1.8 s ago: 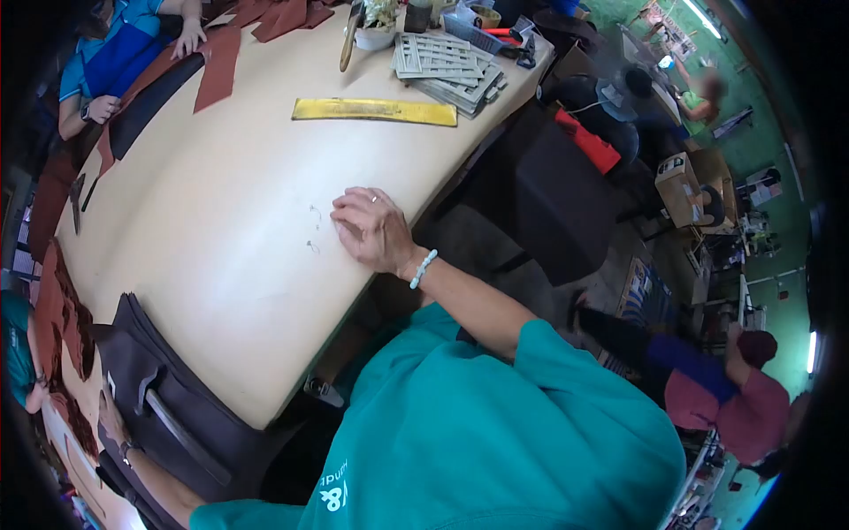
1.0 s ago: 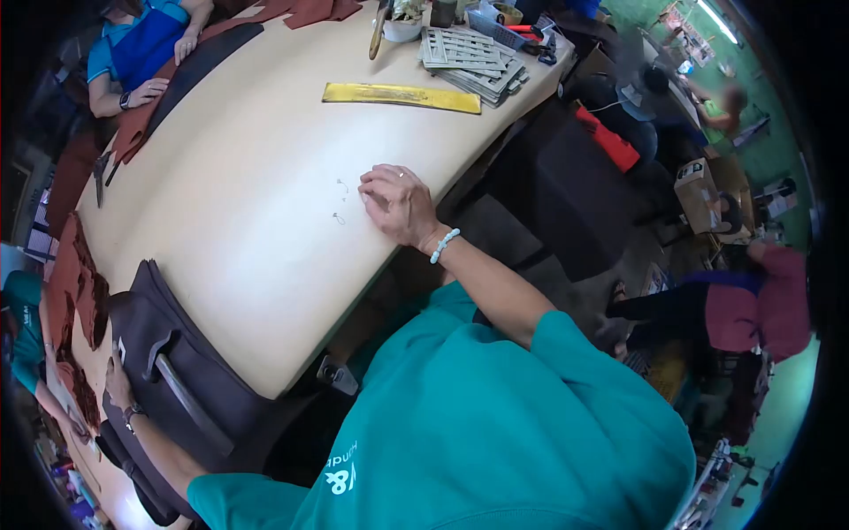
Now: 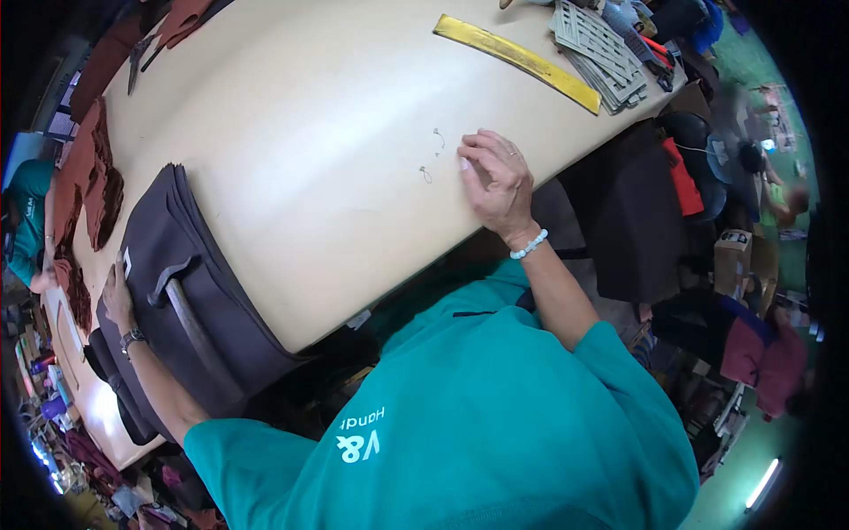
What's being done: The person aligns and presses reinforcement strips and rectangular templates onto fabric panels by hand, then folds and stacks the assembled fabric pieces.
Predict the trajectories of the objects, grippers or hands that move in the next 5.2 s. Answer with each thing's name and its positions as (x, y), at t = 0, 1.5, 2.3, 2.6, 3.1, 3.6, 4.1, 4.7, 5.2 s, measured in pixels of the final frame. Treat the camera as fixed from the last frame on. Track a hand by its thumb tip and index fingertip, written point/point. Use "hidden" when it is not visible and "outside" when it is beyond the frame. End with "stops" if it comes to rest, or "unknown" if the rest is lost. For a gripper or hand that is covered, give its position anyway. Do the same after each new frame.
dark fabric panel: (630, 212) (630, 212) (630, 212) (630, 212) (630, 212) (658, 213) (660, 210) (633, 203) (521, 57)
left hand: (116, 270)/(114, 256) (121, 284)/(116, 267) (117, 273)/(115, 260) (117, 273)/(113, 265) (114, 271)/(113, 269) (117, 268)/(110, 266) (116, 264)/(104, 262) (250, 203)/(216, 169) (460, 175)/(385, 108)
right hand: (468, 163)/(466, 152) (465, 168)/(464, 153) (472, 166)/(472, 155) (471, 165)/(471, 154) (641, 146)/(650, 144) (639, 146)/(638, 151) (634, 138)/(631, 143) (663, 146)/(661, 150) (422, 93)/(398, 101)

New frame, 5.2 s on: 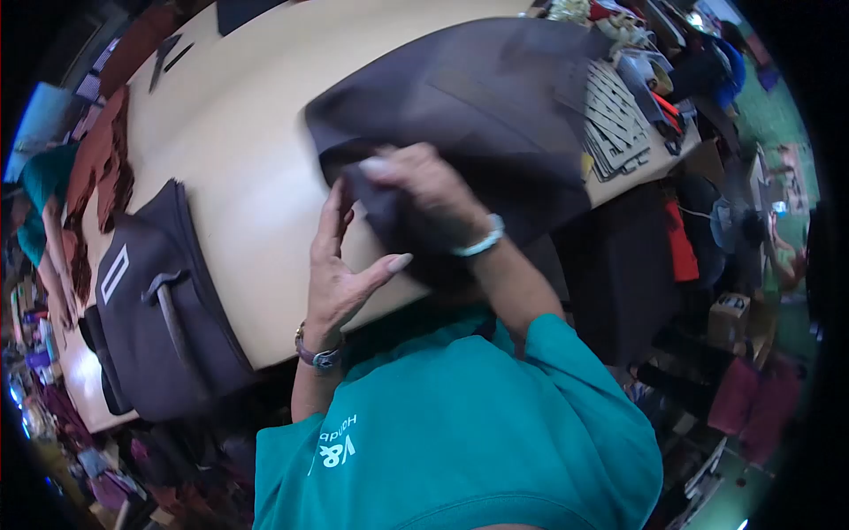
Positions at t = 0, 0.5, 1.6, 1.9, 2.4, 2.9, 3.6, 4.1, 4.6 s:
yellow guide strip: (585, 166) (585, 166) (585, 166) (585, 166) (585, 166) (475, 89) (350, 220) (352, 214) (346, 194)
dark fabric panel: (471, 139) (345, 225) (361, 245) (378, 245) stops
left hand: (400, 251)/(342, 178) (256, 305)/(249, 283) (260, 277)/(247, 265) (301, 272)/(263, 255) unknown
right hand: (371, 171)/(353, 173) (416, 212)/(428, 170) (441, 196)/(464, 152) (468, 193)/(483, 174) (447, 144)/(461, 108) (519, 83)/(533, 54) (473, 198)/(491, 166) (464, 186)/(475, 158) (454, 177)/(462, 149)

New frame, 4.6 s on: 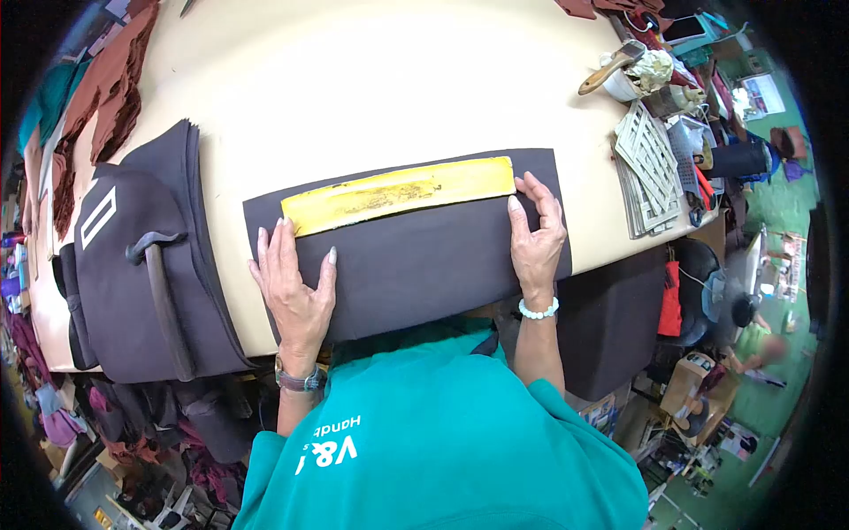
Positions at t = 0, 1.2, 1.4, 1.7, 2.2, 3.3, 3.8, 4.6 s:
left hand: (329, 258)/(288, 221) (329, 257)/(308, 221) unknown
right hand: (511, 203)/(527, 177) (511, 199)/(516, 183) (508, 200)/(516, 183) (508, 201)/(517, 182) (507, 202)/(516, 182) (505, 202)/(514, 181) (499, 193)/(508, 183) (628, 148)/(640, 159)

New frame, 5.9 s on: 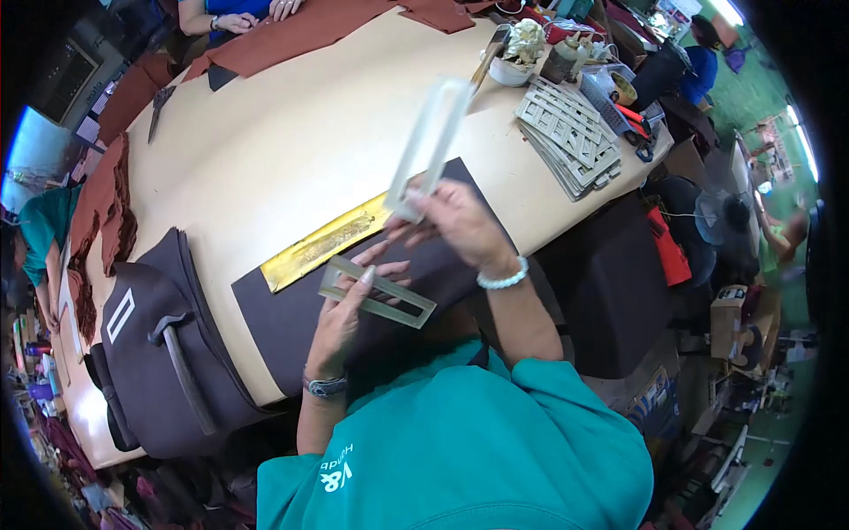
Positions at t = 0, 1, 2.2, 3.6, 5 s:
white rectangular slotted template: (378, 293) (353, 289) (336, 264) (339, 259) (346, 269)
left hand: (369, 269)/(380, 247) (306, 289)/(316, 265) (303, 289)/(282, 246) (305, 294)/(308, 280) (308, 326)/(311, 300)
right hand: (409, 192)/(395, 195) (417, 273)/(406, 261) (402, 236)/(399, 222) (407, 240)/(404, 234) (432, 263)/(429, 226)

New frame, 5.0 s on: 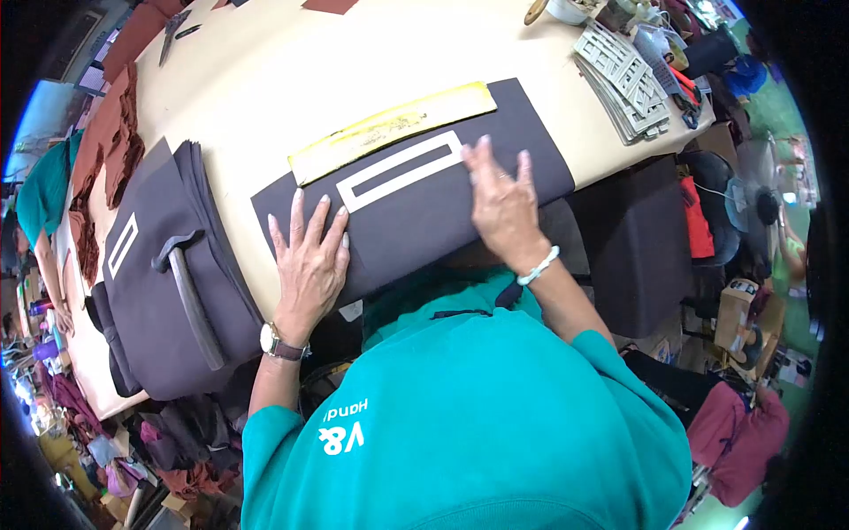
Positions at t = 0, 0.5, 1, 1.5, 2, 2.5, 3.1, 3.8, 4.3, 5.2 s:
yellow guide strip: (393, 129) (407, 118) (580, 86) stops
dark fabric panel: (414, 215) (414, 215) (413, 202) (312, 244) (321, 226) (218, 347) (190, 300) (186, 288) stops
white rectangular slotted template: (402, 171) (402, 171) (393, 172) (235, 259) (176, 331) (149, 373) (118, 258) (123, 243) stops
claw hammer: (187, 295) (187, 295) (187, 295) (187, 295) (187, 295) (187, 295) hidden hidden (188, 222) (164, 298)
left hand: (339, 240)/(344, 211) (319, 249)/(282, 229) (314, 245)/(291, 228) (211, 338)/(166, 338) (332, 399)/(366, 320) (179, 431)/(181, 427) (95, 298)/(89, 294) (140, 218)/(123, 221) (142, 223)/(125, 226) (147, 220)/(129, 222)
right hand: (486, 179)/(486, 138) (404, 138)/(399, 124) (531, 136)/(544, 129) (474, 98)/(479, 64) (243, 83)/(224, 23) (196, 187)/(168, 121) (163, 206)/(149, 162) (173, 197)/(174, 178) (204, 216)/(202, 213) (158, 246)/(166, 240)

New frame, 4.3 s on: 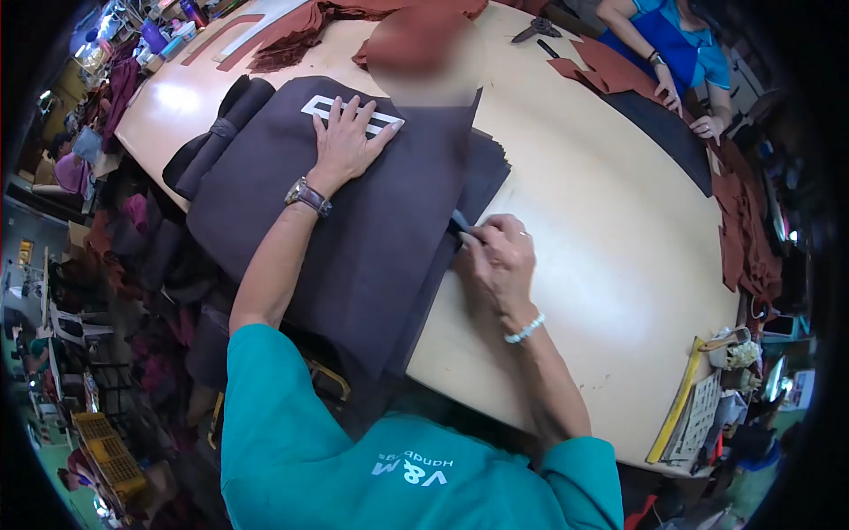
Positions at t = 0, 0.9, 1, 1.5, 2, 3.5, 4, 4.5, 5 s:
dark fabric panel: (611, 508) (611, 508) (611, 508) (611, 508) (600, 526) (663, 426) (594, 371) (640, 339) (696, 308)
claw hammer: (462, 225) (367, 240) (382, 232) (387, 243) (387, 243) (387, 243) (387, 243) (387, 243) hidden
left hand: (392, 131)/(369, 103) (396, 134)/(373, 104) (391, 133)/(377, 103) (395, 90)/(369, 43) (554, 402)/(569, 365) (581, 394)/(597, 372) (612, 263)/(599, 242) (629, 186)/(627, 159) (719, 101)/(725, 64)
right hand: (472, 238)/(475, 235) (427, 205)/(433, 209) (432, 226)/(443, 209) (657, 481)/(665, 481) (647, 480)/(644, 482) (671, 392)/(684, 374) (645, 396)/(661, 390) (690, 338)/(726, 347) (779, 286)/(786, 286)

